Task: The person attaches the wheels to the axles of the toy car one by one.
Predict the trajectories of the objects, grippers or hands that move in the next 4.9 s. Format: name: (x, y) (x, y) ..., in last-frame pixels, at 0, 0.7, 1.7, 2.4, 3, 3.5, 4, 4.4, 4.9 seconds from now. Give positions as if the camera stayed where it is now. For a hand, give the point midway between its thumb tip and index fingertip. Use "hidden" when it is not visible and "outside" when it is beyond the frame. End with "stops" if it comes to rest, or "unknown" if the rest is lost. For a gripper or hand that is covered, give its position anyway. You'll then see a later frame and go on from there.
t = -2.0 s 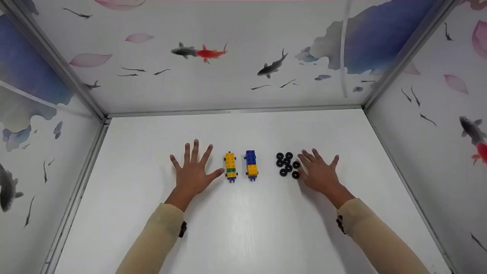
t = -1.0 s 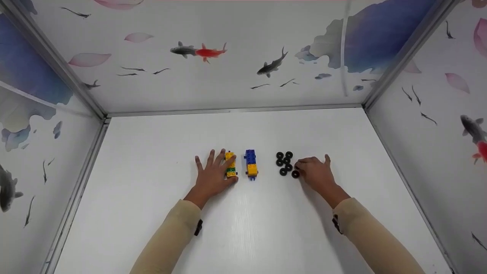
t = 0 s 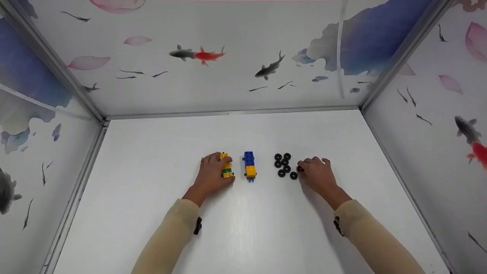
yellow toy block car with green stripe: (227, 166) (229, 162) (231, 164) (236, 167) (239, 168) stops
black toy wheel: (300, 168) (294, 166) (269, 160) (250, 158) stops
left hand: (237, 169) (242, 166) (235, 157) (240, 160) (242, 161) (243, 161) (245, 161) stops
right hand: (303, 169) (296, 167) (271, 162) (253, 160) stops

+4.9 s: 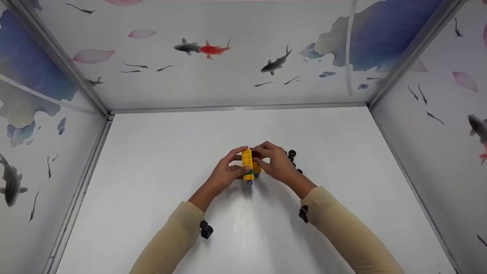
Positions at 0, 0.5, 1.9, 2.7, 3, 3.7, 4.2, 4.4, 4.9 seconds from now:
black toy wheel: (292, 154) (292, 154) hidden (296, 155) (302, 159) (305, 161) (297, 158) (289, 158) (273, 160)
left hand: (253, 158) (254, 163) (249, 169) stops
right hand: (255, 157) (255, 157) (290, 159) (301, 160) (306, 162) (307, 164) (296, 161) (289, 160) (274, 164)

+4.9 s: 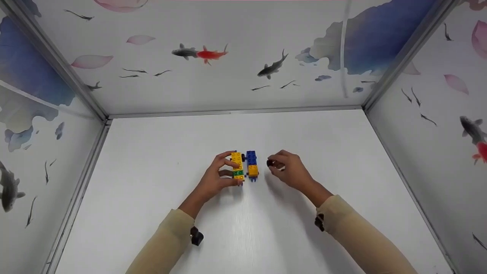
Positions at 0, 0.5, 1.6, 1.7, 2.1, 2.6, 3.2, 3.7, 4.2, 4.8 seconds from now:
black toy wheel: (270, 163) (259, 170) (249, 172) (249, 172) (248, 172) (250, 173) (249, 172) hidden hidden hidden
right hand: (271, 167) (260, 172) (252, 174) (251, 173) (250, 174) (251, 175) (253, 167) (251, 155) (249, 155) (245, 155)

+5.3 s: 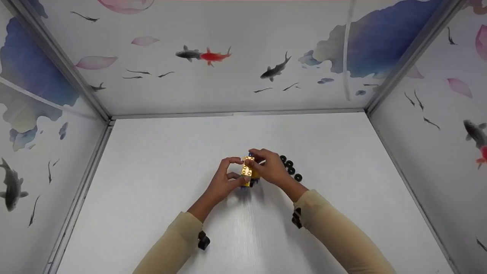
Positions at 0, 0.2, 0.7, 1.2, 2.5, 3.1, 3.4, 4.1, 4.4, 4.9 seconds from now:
black toy wheel: hidden hidden (245, 184) (241, 180) hidden (237, 162) (237, 161) hidden hidden hidden
left hand: (250, 170) (249, 169) (247, 169) (244, 165) (243, 157) (248, 161) (249, 159) (251, 161) (250, 162) (247, 165)
right hand: (251, 157) (251, 157) (256, 160) (259, 164) (250, 185) (250, 186) (251, 184) (251, 183) (250, 183) (267, 176)

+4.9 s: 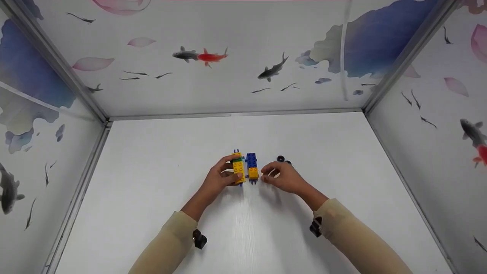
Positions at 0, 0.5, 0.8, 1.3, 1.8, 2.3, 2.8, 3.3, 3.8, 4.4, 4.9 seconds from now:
black toy wheel: (296, 176) (296, 175) (296, 174) (298, 173) (287, 165) (261, 161) (251, 162) stops
right hand: (265, 177) (289, 174) (295, 175) (298, 175) (288, 167) (262, 164) (254, 163) stops

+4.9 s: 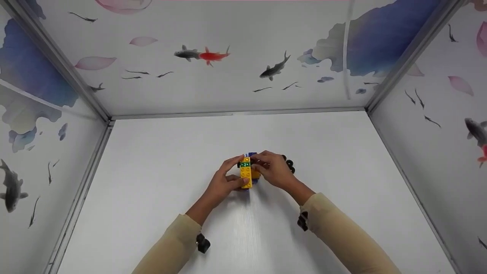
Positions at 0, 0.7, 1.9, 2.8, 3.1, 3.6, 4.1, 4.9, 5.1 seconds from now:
black toy wheel: hidden hidden (291, 170) (287, 169) (276, 170) (259, 175) (255, 176) stops
left hand: (251, 168) (253, 179) (247, 178) (248, 175) (249, 174) (250, 173) stops
right hand: (255, 163) (256, 163) (294, 174) (289, 171) (277, 173) (261, 177) (257, 177) stops

